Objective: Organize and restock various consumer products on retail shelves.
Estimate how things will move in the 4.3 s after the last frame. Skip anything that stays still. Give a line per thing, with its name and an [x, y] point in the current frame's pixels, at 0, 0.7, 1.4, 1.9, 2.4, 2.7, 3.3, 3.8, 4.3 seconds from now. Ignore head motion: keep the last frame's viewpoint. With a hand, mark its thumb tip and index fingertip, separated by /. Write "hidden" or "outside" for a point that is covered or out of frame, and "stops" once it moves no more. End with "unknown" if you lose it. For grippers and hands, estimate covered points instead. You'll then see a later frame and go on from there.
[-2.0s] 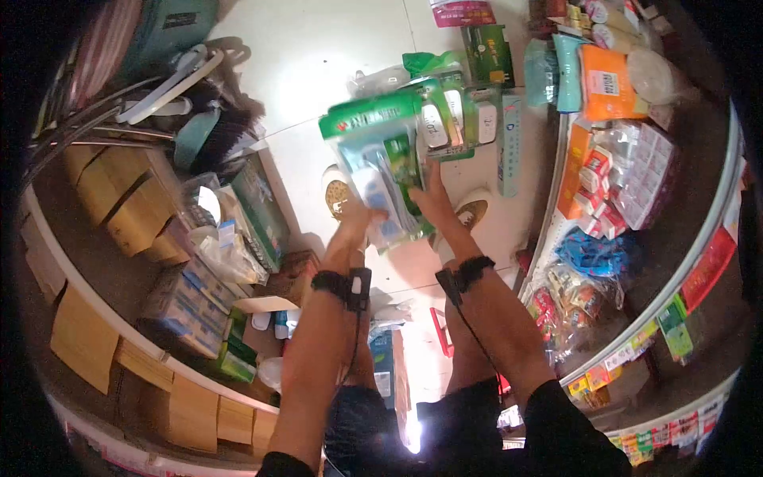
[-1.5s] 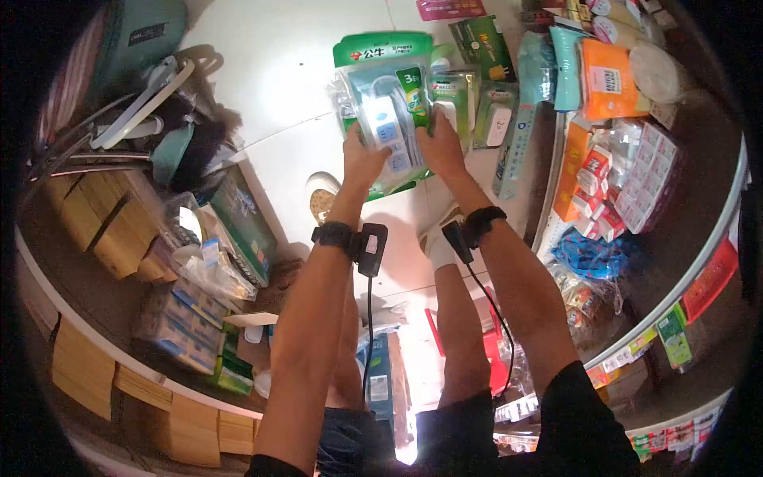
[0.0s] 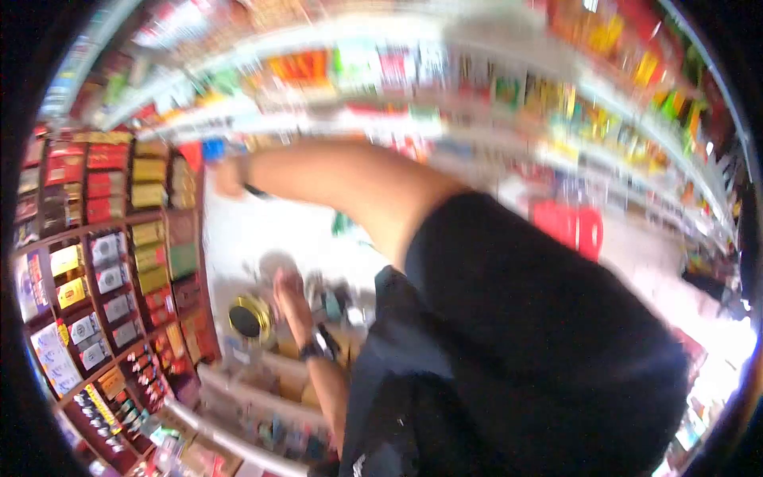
white power strip in green packet: hidden hidden hidden hidden hidden [176, 278] [364, 254] [361, 233] [357, 231]
black-orange power strip packet: hidden hidden hidden hidden hidden [193, 265] hidden hidden [360, 224]
black-orange power strip packet: hidden hidden hidden hidden [247, 15] [199, 181] [374, 241] [371, 220] [365, 214]

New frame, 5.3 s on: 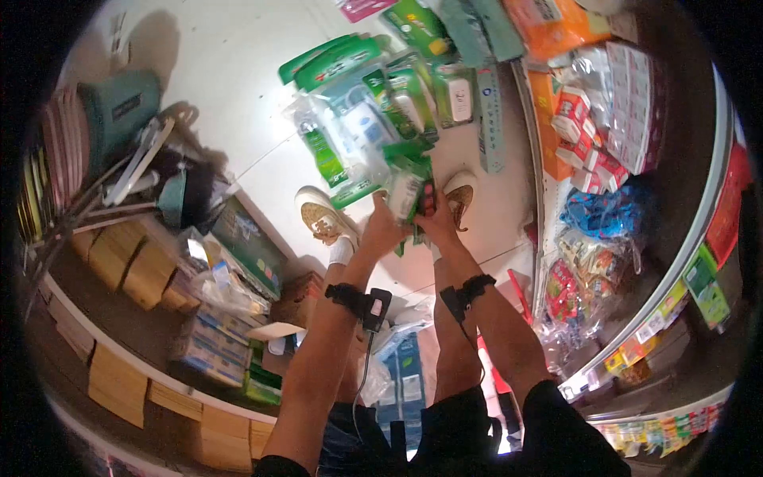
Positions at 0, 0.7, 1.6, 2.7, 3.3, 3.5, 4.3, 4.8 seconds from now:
white power strip in green packet: [403, 191] [421, 158] [424, 166] stops
black-orange power strip packet: [427, 197] [468, 168] stops
left hand: [410, 221]/[385, 189] [423, 175]/[411, 158] [414, 259]/[417, 255] unknown
right hand: [409, 211]/[424, 187] [456, 172]/[474, 169] [539, 287]/[540, 275] unknown

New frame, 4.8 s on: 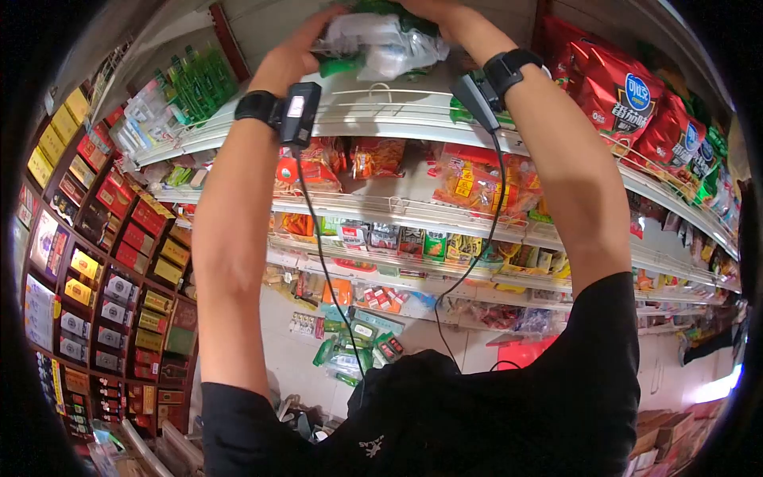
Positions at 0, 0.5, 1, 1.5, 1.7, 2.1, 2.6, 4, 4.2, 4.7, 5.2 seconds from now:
bundle of green and clear plastic bags: [379, 41] [205, 185] [286, 342] [365, 374] [346, 354] [342, 341] [356, 339] stops
pale flat blister packs: [431, 73] [431, 73] [431, 73] [431, 73] [431, 73] [431, 73] [431, 73] [431, 73] [431, 73] [410, 82] [414, 62]
left hand: [332, 57]/[348, 10] [156, 188]/[165, 175] [288, 358]/[273, 349] [363, 380]/[354, 379] [349, 364]/[333, 362] [343, 351]/[329, 350] [343, 357]/[337, 352] [305, 149]/[307, 138] [375, 64]/[372, 44] [427, 83]/[425, 67] [429, 57]/[424, 46]
right hand: outside [177, 148]/[215, 111] [281, 338]/[286, 316] [360, 369]/[362, 357] [348, 354]/[350, 341] [345, 338]/[349, 327] [355, 334]/[359, 325] [357, 205]/[369, 199] [423, 67]/[437, 60] [508, 74]/[508, 68] [521, 72]/[520, 72]

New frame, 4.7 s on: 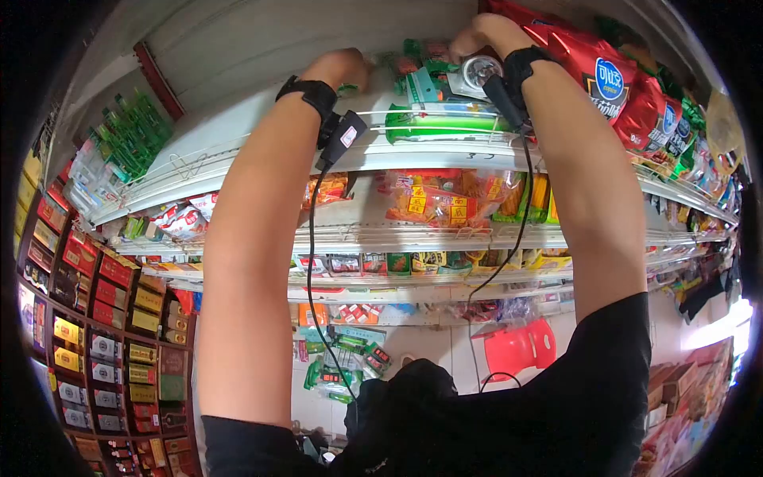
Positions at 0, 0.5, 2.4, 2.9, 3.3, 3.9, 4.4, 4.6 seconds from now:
pale flat blister packs: [351, 86] [351, 66] hidden [234, 397] [343, 400] [399, 375] [388, 388] [394, 393]
slim green-topped power strip packet: hidden hidden hidden [199, 224] [331, 361] [395, 344] stops
left hand: [363, 89]/[360, 70] [363, 57]/[358, 45] unknown

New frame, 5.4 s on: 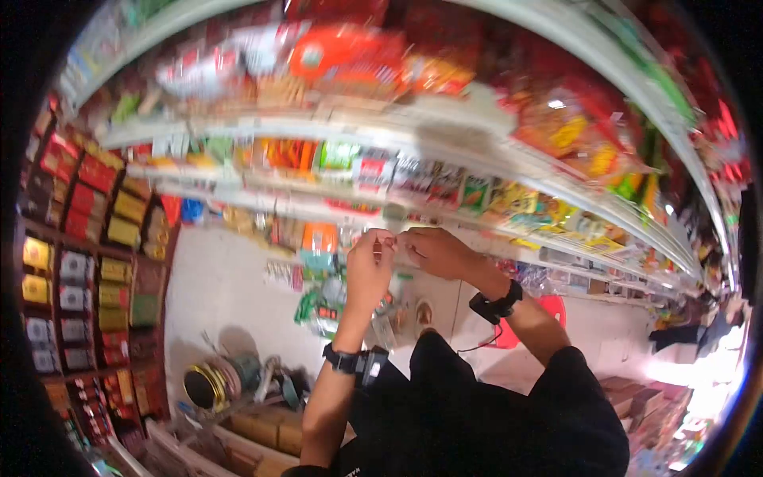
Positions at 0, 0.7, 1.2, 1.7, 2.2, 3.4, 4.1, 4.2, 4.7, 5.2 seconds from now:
bunch of green and white packets: hidden [669, 88] [672, 87] [658, 60] outside outside hidden hidden hidden hidden
bunch of green power strip packets: hidden [673, 45] [683, 72] hidden [653, 29] [665, 30] [624, 9] [635, 11] outside hidden
left hand: [400, 229]/[402, 225] [669, 58]/[638, 17] [698, 104]/[672, 66] [669, 74]/[656, 44] unknown
right hand: [421, 235]/[415, 227] [675, 63]/[664, 48] [676, 83]/[661, 58] unknown

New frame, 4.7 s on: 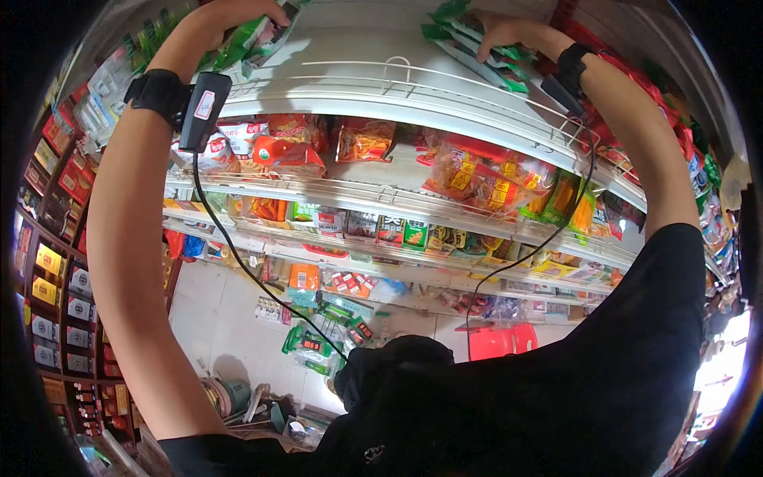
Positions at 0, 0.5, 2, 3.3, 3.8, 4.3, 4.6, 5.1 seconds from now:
bunch of green and white packets: [253, 42] [262, 44] [366, 352] [357, 340] stops
bunch of green power strip packets: [479, 50] [341, 6] [374, 341] [370, 328] stops
left hand: [281, 24]/[271, 27] [273, 5]/[275, 7] [365, 347]/[349, 340] [434, 233]/[440, 219] [555, 98]/[549, 96] [325, 154]/[330, 126] [230, 372]/[228, 362] [284, 462]/[283, 458]
right hand: [481, 55]/[470, 14] outside [368, 338]/[377, 338] [453, 294]/[449, 290] [463, 298]/[462, 296] [453, 305]/[454, 304] [432, 306]/[434, 306] [372, 341]/[376, 339]

